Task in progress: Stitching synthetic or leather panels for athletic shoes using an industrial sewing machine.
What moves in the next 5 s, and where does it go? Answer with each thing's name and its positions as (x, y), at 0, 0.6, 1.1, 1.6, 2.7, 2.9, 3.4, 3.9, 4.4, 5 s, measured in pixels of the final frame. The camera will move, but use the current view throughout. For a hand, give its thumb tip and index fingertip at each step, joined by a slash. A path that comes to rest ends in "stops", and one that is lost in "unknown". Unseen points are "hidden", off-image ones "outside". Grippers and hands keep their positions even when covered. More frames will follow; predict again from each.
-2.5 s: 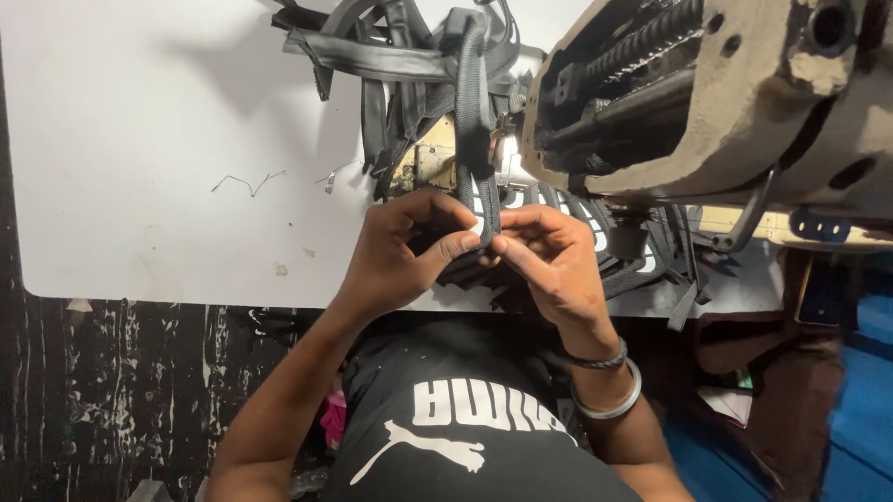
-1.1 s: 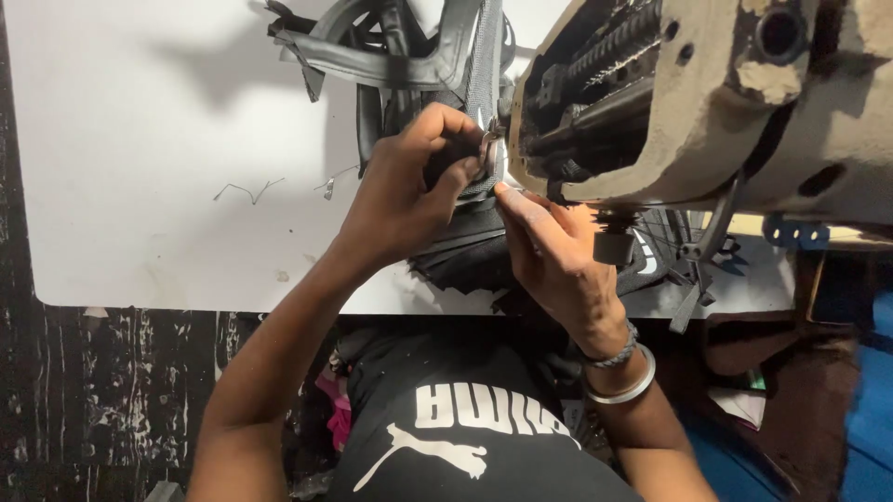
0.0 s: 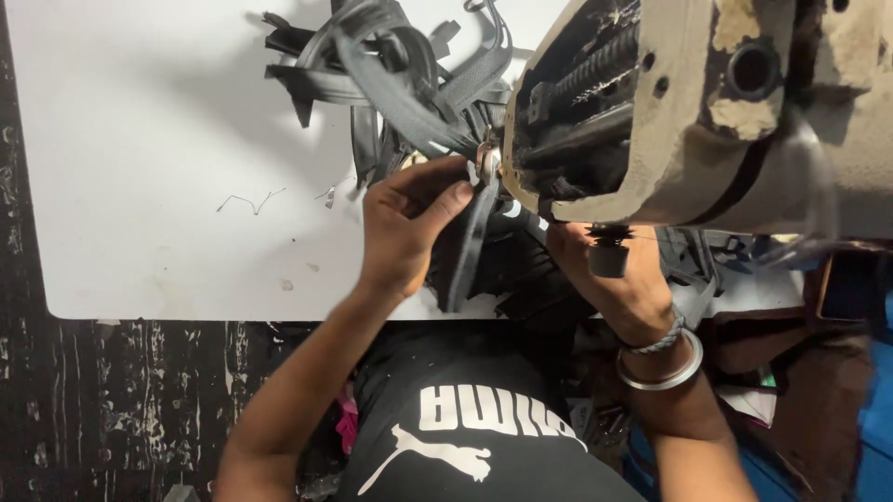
black V-shaped shoe strap: (472, 158) (477, 149) (480, 152) (481, 157) (470, 125) (468, 95) (464, 86) hidden hidden hidden
black V-shaped shoe strap: hidden hidden hidden hidden hidden hidden (499, 262) (476, 257) (482, 234) (485, 230)
left hand: (468, 192)/(466, 166) (475, 179)/(466, 153) (467, 159)/(476, 133) (463, 179)/(472, 147) (465, 223)/(461, 171) (465, 181)/(460, 130) (492, 245)/(477, 227) (469, 198)/(470, 172) (466, 232)/(465, 225) (464, 238)/(456, 228)
right hand: (566, 226)/(567, 226) (562, 221)/(572, 200) (798, 260)/(869, 264) (859, 299)/outside (506, 248)/(517, 228) (564, 205)/(573, 187) (510, 281)/(524, 245) (477, 259)/(494, 207) (473, 274)/(489, 222) (483, 284)/(490, 248)

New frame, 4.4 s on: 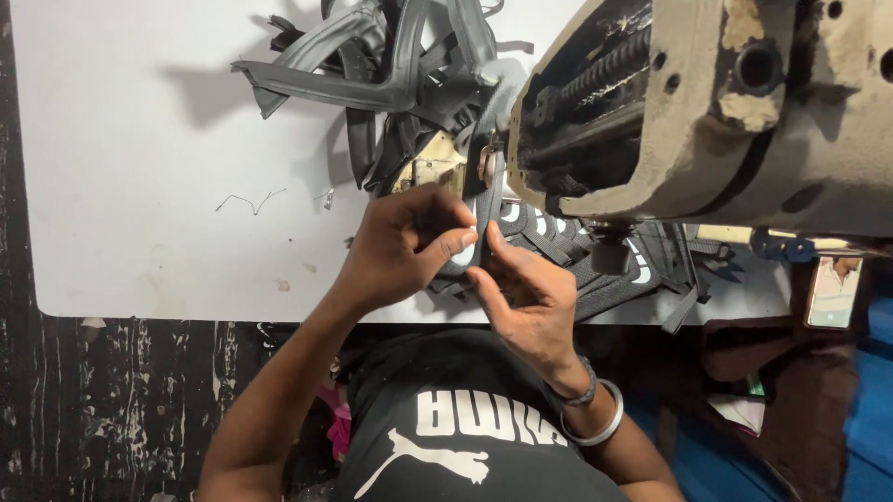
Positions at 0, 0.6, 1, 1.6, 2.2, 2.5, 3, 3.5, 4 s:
black V-shaped shoe strap: (483, 237) (488, 234) (485, 208) (492, 150) (482, 145) (482, 143) (487, 155) (481, 145) (471, 119)
left hand: (467, 235)/(465, 227) (464, 241)/(457, 230) (464, 205)/(456, 194) (472, 164)/(480, 153) (477, 187)/(470, 160) (465, 164)/(470, 137) (469, 171)/(483, 152) (479, 179)/(475, 147) (463, 241)/(455, 194)
right hand: (472, 277)/(489, 225) (482, 286)/(491, 251) (493, 258)/(493, 231) (551, 247)/(516, 195) (571, 227)/(584, 200) (743, 252)/(773, 255) (804, 285)/(876, 290) (497, 255)/(524, 204) (475, 273)/(485, 243)

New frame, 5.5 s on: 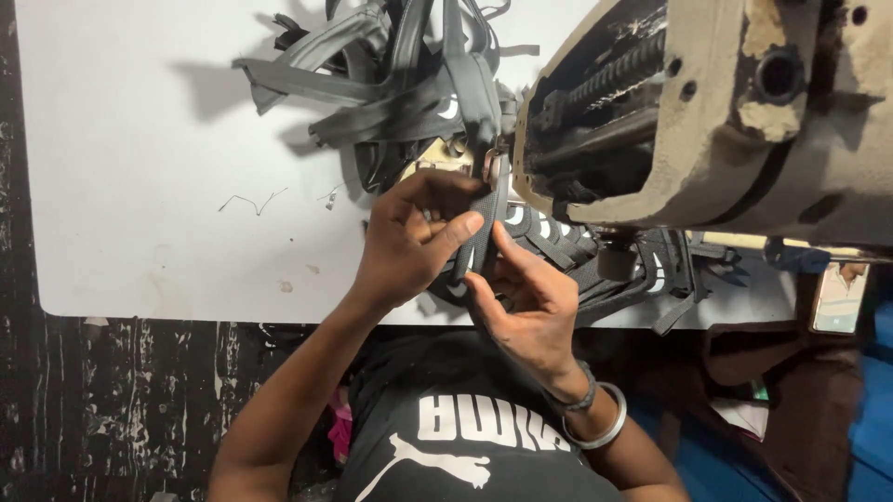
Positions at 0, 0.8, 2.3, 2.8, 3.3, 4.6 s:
black V-shaped shoe strap: (479, 251) (492, 171) (476, 154) (480, 147) (484, 162) (467, 89)
left hand: (474, 218)/(472, 190) (479, 166)/(474, 160) (473, 190)/(474, 169) (468, 168)/(469, 144) (471, 177)/(484, 156) (471, 199)/(467, 144)
right hand: (470, 279)/(495, 222) (515, 231)/(515, 196) (565, 224)/(563, 223) (671, 263)/(702, 268) (833, 290)/(879, 296) (572, 215)/(583, 212)

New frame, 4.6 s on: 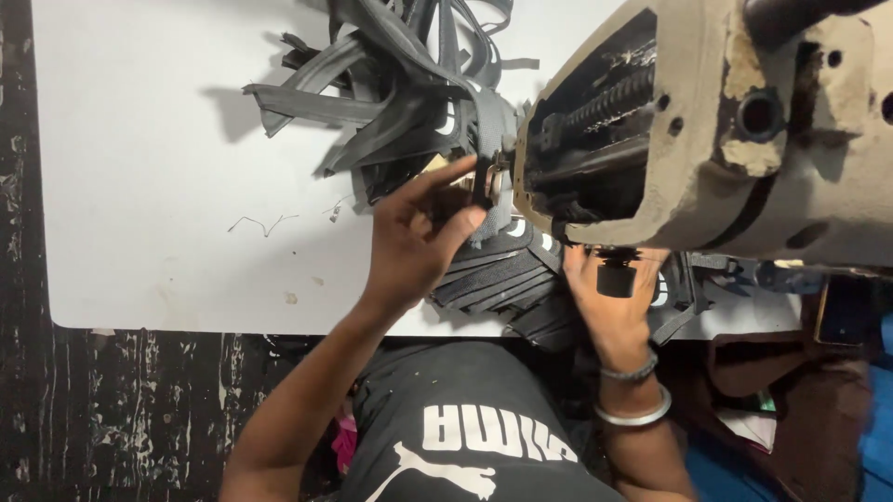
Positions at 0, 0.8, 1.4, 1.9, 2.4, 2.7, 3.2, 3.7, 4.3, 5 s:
black V-shaped shoe strap: (477, 112) (437, 90) (437, 90) (437, 90) (437, 90) (437, 90) hidden hidden hidden hidden
black V-shaped shoe strap: hidden (489, 279) (483, 262) (488, 220) (499, 174) (494, 172) (492, 179) (488, 187) (484, 158) (487, 120)
left hand: (477, 213)/(473, 160) (481, 243)/(479, 219) (474, 241)/(474, 222) (476, 208)/(472, 195) (480, 190)/(486, 176) (485, 205)/(484, 185) (477, 179)/(490, 159) (474, 199)/(487, 172) (474, 252)/(462, 204) (479, 197)/(475, 144)
right hand: (575, 228)/(586, 225) (494, 299)/(506, 249) (473, 300)/(494, 245) (503, 244)/(504, 214) (556, 242)/(525, 200) (576, 242)/(594, 258) (825, 298)/(855, 295) (819, 304)/(838, 285) (480, 293)/(493, 261) (570, 297)/(579, 275)

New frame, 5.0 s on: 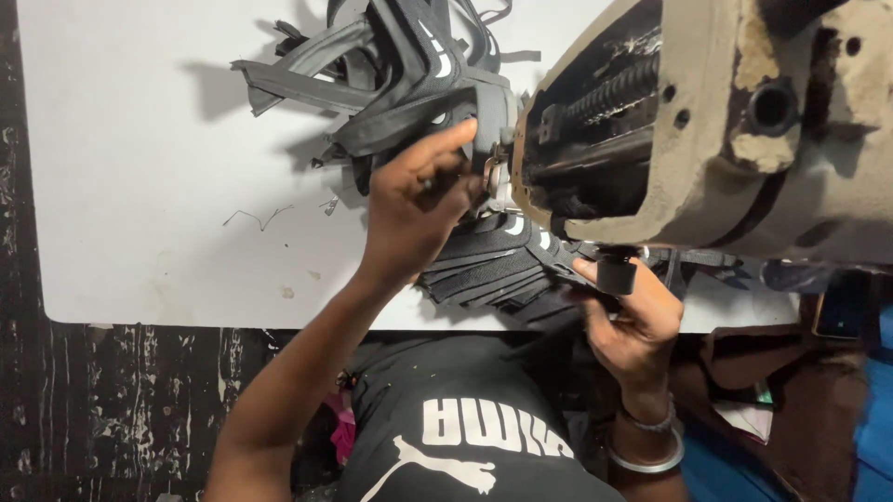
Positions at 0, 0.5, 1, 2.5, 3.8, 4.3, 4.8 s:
black V-shaped shoe strap: (481, 105) (447, 108) (447, 108) hidden hidden hidden hidden
black V-shaped shoe strap: hidden (493, 262) (480, 255) (490, 170) (488, 162) (490, 171) (484, 166)
left hand: (475, 185)/(470, 130) (479, 259)/(470, 237) (469, 200)/(472, 178) (474, 174)/(478, 164) (473, 166)/(480, 140) (469, 188)/(486, 161) (475, 211)/(466, 174)
right hand: (568, 286)/(578, 264) (500, 288)/(528, 241) (482, 254)/(505, 206) (539, 237)/(512, 190) (820, 290)/(868, 296) (853, 308)/(877, 305) (468, 279)/(492, 229)

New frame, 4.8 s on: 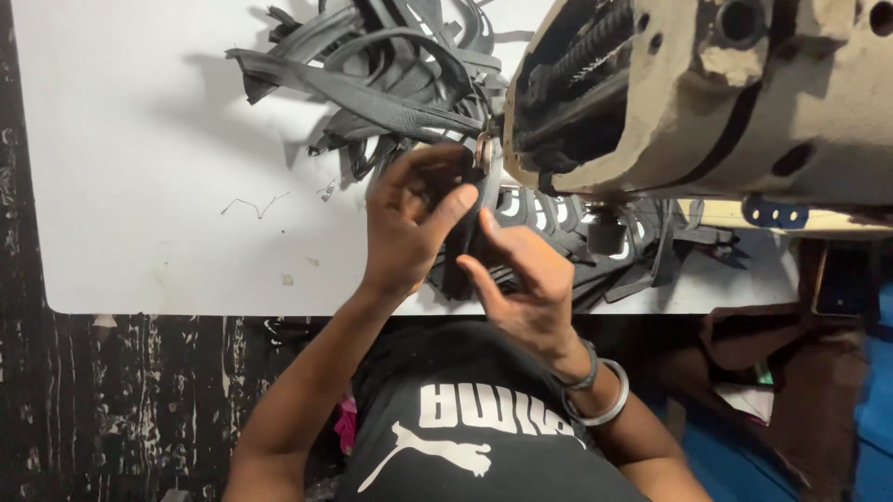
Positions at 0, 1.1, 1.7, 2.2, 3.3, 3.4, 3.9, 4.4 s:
black V-shaped shoe strap: (474, 146) (481, 72) hidden hidden hidden hidden hidden hidden
black V-shaped shoe strap: hidden hidden (472, 256) (470, 236) (481, 146) (481, 148) (472, 146) (473, 156)
left hand: (466, 192)/(457, 155) (459, 161)/(454, 116) (465, 204)/(461, 184) (466, 185)/(463, 154) (467, 145)/(465, 136) (466, 155)/(468, 144) (463, 173)/(460, 155) (462, 179)/(456, 162)
right hand: (461, 260)/(483, 209) (580, 201)/(618, 176) (477, 268)/(489, 217) (471, 245)/(488, 194) (512, 200)/(502, 163) (521, 203)/(503, 165) (545, 210)/(522, 181) (561, 202)/(554, 187)

